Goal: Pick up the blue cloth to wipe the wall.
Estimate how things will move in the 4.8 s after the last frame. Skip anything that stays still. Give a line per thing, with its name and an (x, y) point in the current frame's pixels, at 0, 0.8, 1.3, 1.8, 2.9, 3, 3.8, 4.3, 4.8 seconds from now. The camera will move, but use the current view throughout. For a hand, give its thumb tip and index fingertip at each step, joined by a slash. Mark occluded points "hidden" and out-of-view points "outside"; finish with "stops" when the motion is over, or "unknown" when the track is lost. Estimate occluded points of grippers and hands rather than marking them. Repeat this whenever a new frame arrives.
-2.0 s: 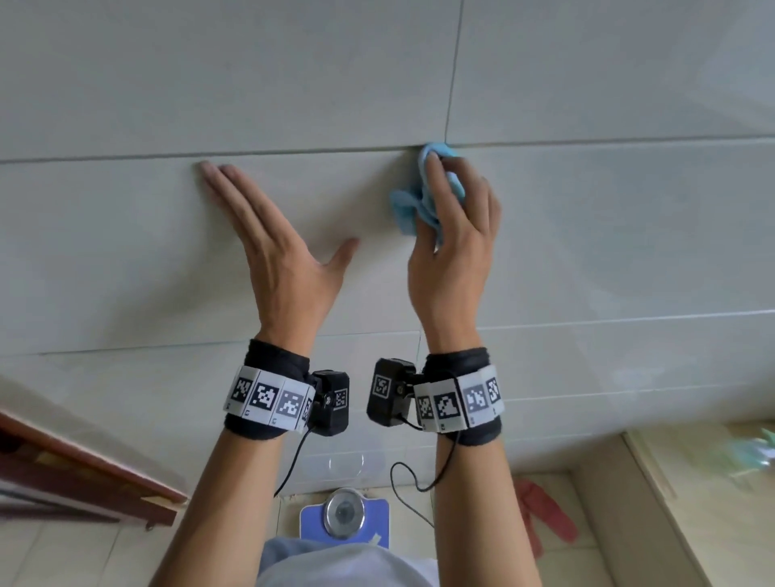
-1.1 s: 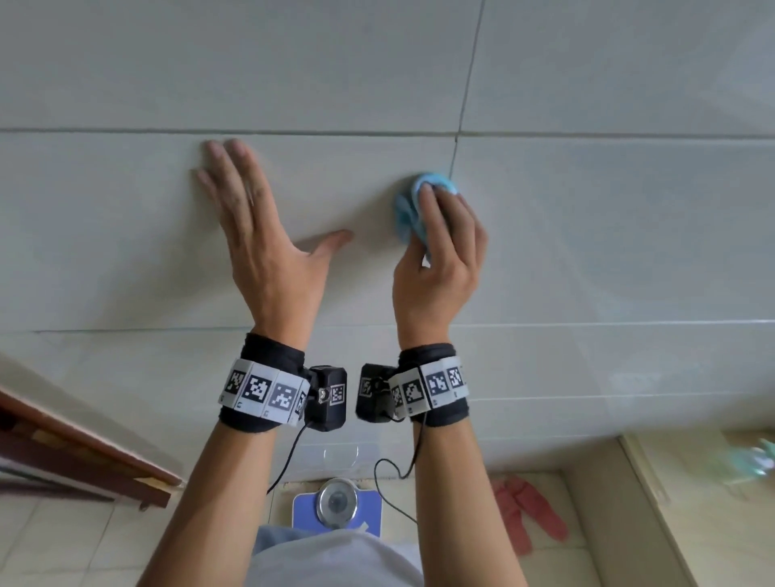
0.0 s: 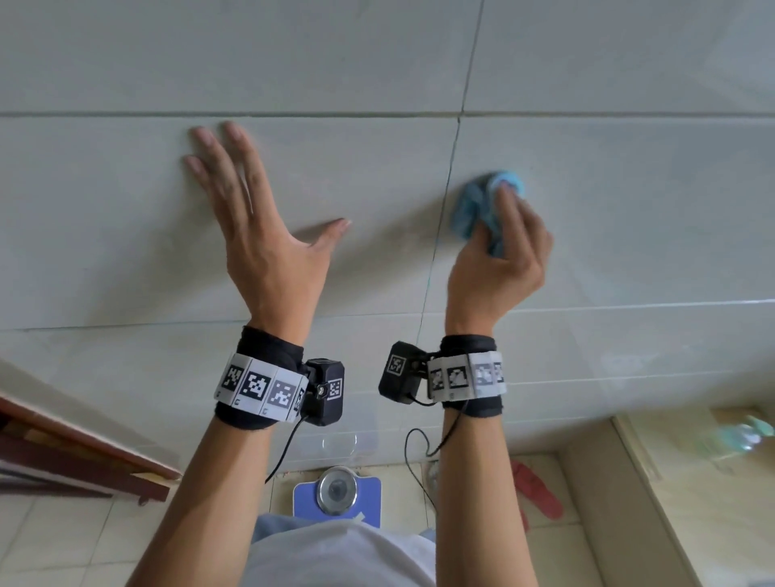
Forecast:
blue cloth: (486, 206) (410, 235) (430, 243) (437, 254) (424, 274) (449, 271) (391, 309) (397, 307) (395, 325)
left hand: (354, 217)/(227, 145) (354, 218)/(228, 146) (355, 217)/(227, 146) (356, 219)/(228, 149) (344, 243)/(247, 165) (339, 256)/(251, 176) (330, 290)/(268, 221) (329, 301)/(273, 233) (292, 297)/(279, 242)
right hand: (486, 212)/(500, 194) (424, 248)/(414, 232) (440, 255)/(440, 238) (445, 266)/(444, 251) (433, 284)/(435, 272) (449, 279)/(462, 268) (400, 322)/(397, 310) (406, 321)/(403, 308) (397, 331)/(400, 319)

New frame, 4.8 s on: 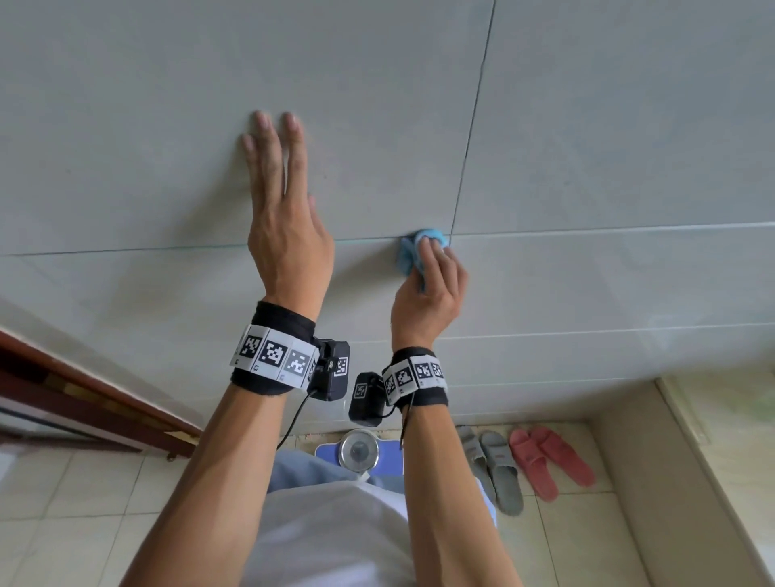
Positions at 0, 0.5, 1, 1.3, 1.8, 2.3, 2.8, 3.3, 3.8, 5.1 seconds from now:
blue cloth: (419, 249) (398, 274) (426, 252) (423, 306) (432, 295) (416, 318) (427, 246) (345, 254) (414, 262) (410, 252)
left hand: (300, 203)/(279, 122) (274, 251)/(283, 171) (319, 264)/(288, 198) (318, 261)/(288, 197) (307, 262)/(290, 197) (303, 265)/(302, 197) (252, 227)/(244, 146) (134, 199)/(154, 109) (89, 213)/(93, 119) (117, 221)/(80, 124)
right hand: (421, 258)/(425, 242) (396, 287)/(398, 267) (423, 263)/(434, 249) (422, 309)/(432, 300) (437, 303)/(447, 299) (419, 314)/(433, 312) (433, 250)/(447, 243) (341, 264)/(349, 250) (415, 265)/(426, 249) (409, 257)/(418, 241)

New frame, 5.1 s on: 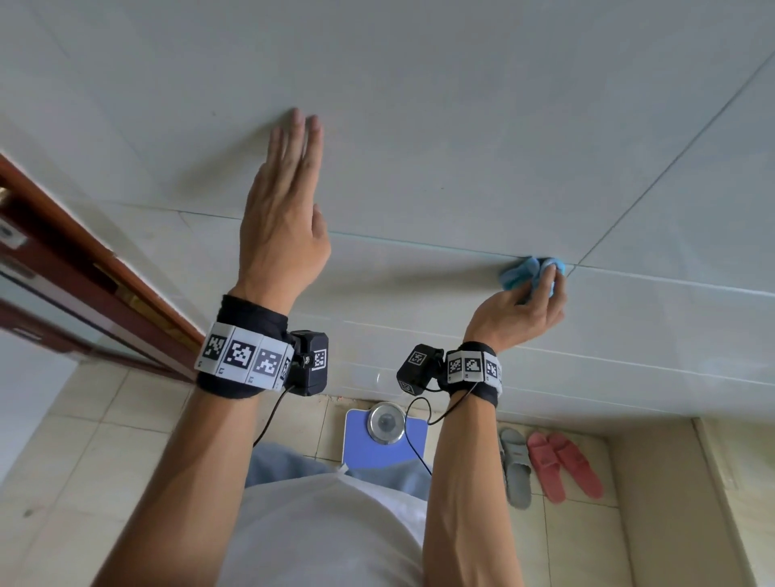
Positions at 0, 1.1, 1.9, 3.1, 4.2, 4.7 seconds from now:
blue cloth: (532, 274) (467, 268) (459, 264) (403, 256) (355, 252) (310, 248)
left hand: (304, 210)/(304, 123) (304, 210)/(308, 127) (224, 209)/(227, 127) (175, 178)/(174, 92) (102, 168)/(83, 83) (96, 167)/(81, 85)
right hand: (531, 278)/(542, 264) (471, 280)/(475, 257) (460, 273)/(466, 257) (400, 266)/(413, 251) (352, 269)/(363, 245) (314, 269)/(317, 239)

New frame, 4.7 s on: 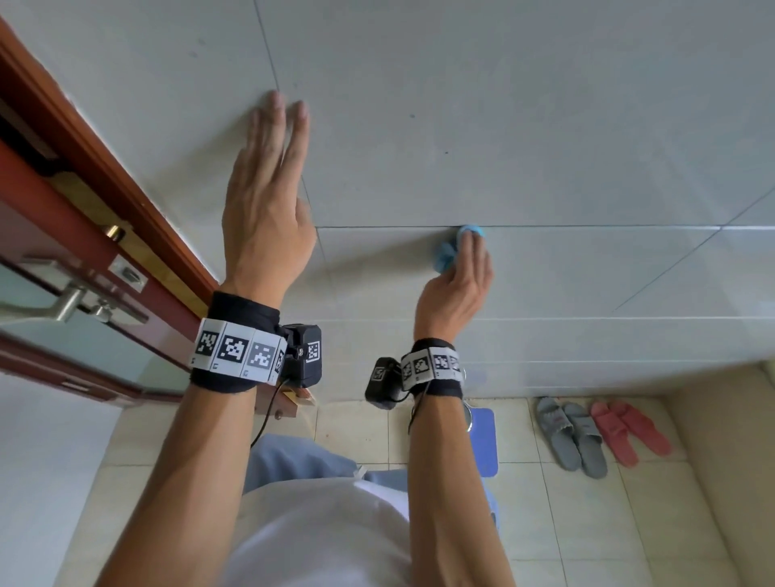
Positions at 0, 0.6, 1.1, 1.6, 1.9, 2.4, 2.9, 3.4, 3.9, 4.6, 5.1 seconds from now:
blue cloth: (455, 247) (347, 205) (314, 208) outside outside (152, 47) outside outside outside outside outside
left hand: (281, 189)/(290, 102) (214, 199)/(210, 110) (179, 200)/(164, 108) (76, 100)/outside (55, 102)/outside outside (51, 34)/outside (35, 47)/outside (80, 96)/outside (167, 157)/(97, 28) (204, 164)/(155, 36)
right hand: (460, 268)/(463, 237) (356, 216)/(354, 195) (320, 220)/(316, 200) outside outside (181, 90)/(133, 60) outside outside outside outside outside

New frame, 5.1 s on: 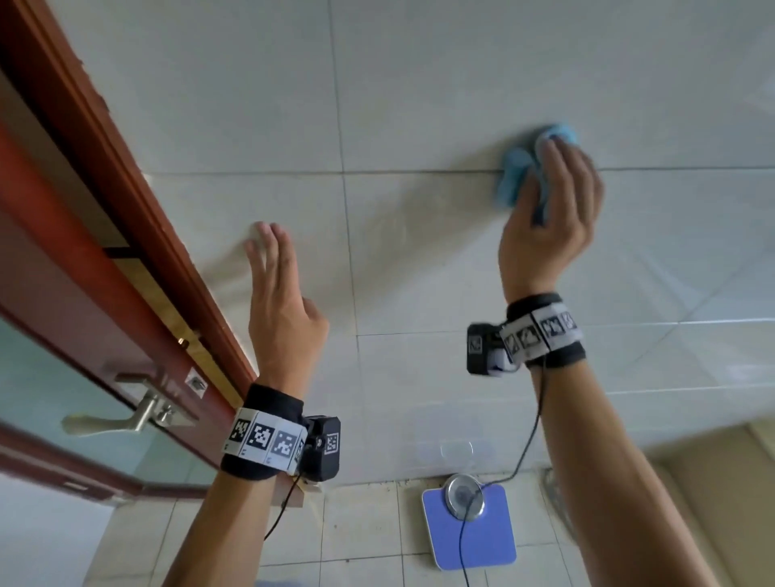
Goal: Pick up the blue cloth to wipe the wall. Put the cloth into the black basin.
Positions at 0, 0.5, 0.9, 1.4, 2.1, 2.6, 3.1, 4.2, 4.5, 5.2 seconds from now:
blue cloth: (533, 167) (449, 166) (371, 305) (410, 270) (371, 332) (376, 344) (334, 306) (365, 388) (416, 389) (372, 361)
left hand: (291, 305)/(275, 231) (286, 310)/(280, 230) (288, 310)/(285, 236) (294, 315)/(292, 241) (272, 326)/(285, 266) (277, 339)/(291, 281) (253, 338)/(261, 275) (304, 360)/(316, 303) (339, 378)/(347, 323) (368, 399)/(344, 350)
right hand: (542, 171)/(547, 151) (458, 188)/(449, 167) (382, 318)/(366, 310) (417, 281)/(413, 265) (381, 346)/(362, 337) (387, 358)/(370, 344) (336, 325)/(323, 312) (374, 383)/(366, 373) (419, 375)/(427, 365) (389, 344)/(371, 346)

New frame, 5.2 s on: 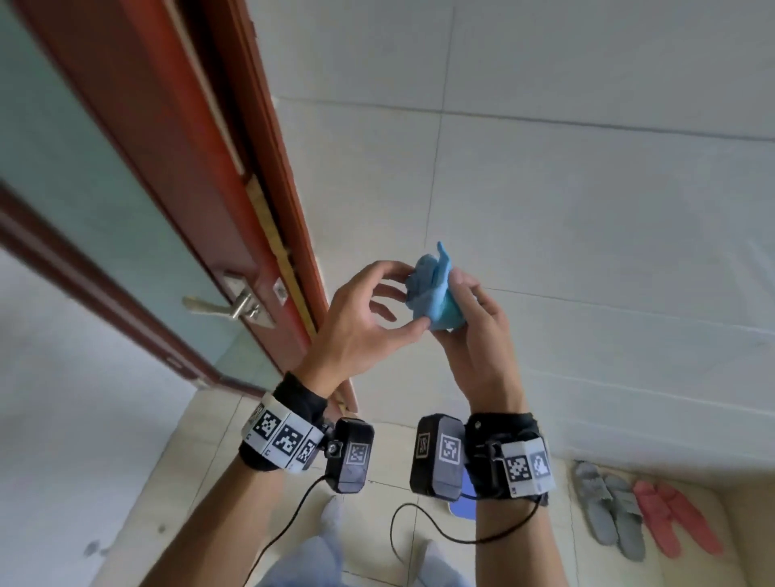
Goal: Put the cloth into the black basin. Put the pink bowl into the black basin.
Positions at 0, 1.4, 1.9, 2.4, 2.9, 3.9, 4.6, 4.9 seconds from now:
blue cloth: (436, 290) outside hidden hidden hidden hidden hidden hidden
left hand: (427, 320)/(414, 275) outside unknown
right hand: (454, 278)/(436, 280) outside unknown

